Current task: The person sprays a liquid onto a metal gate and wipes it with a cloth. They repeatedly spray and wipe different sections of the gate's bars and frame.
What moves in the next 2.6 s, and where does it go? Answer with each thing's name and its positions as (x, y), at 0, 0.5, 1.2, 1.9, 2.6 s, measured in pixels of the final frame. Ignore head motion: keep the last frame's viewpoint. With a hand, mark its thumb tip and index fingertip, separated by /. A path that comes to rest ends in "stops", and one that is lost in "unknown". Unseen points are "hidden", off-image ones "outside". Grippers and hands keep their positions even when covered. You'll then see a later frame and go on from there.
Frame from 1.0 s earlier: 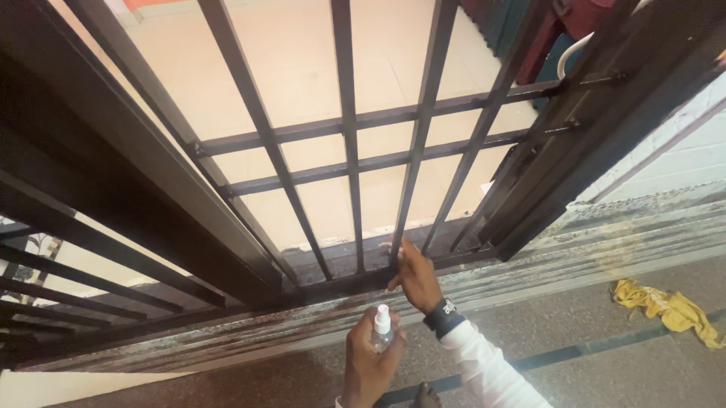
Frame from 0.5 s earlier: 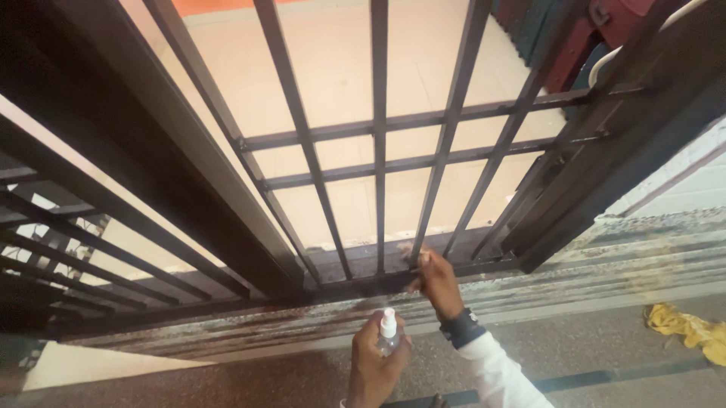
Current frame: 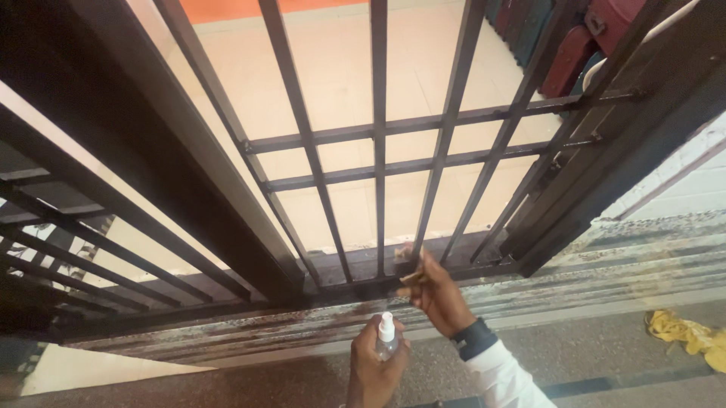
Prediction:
small dirty wiping cloth: (410, 272) (407, 279) (418, 243) (432, 193) (424, 201)
right hand: (430, 251)/(404, 242) (424, 254)/(398, 259) (428, 241)/(411, 231) (439, 211)/(421, 191) (400, 206)/(410, 199)

